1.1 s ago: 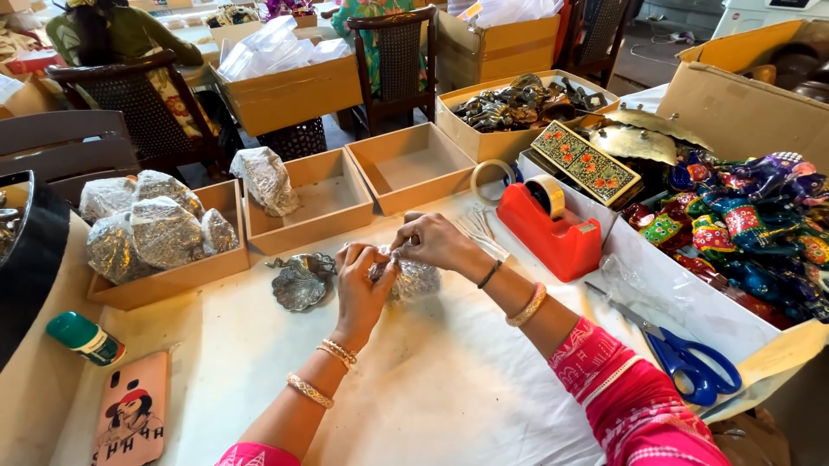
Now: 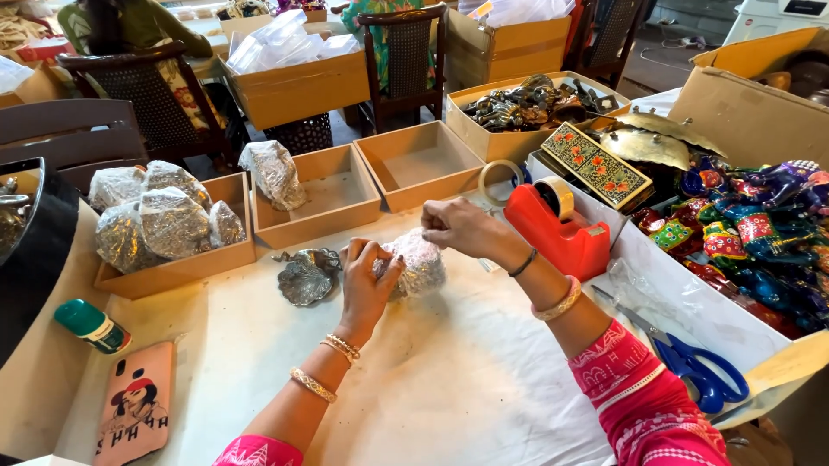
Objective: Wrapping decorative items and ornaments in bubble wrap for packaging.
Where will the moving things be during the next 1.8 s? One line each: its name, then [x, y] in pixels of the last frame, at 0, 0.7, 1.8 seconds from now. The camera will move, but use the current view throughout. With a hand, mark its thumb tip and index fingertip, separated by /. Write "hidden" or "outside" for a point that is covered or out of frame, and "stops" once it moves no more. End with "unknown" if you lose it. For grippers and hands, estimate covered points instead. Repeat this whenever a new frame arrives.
right hand: [424, 239]/[431, 232] [424, 241]/[425, 233] [413, 228]/[413, 223]

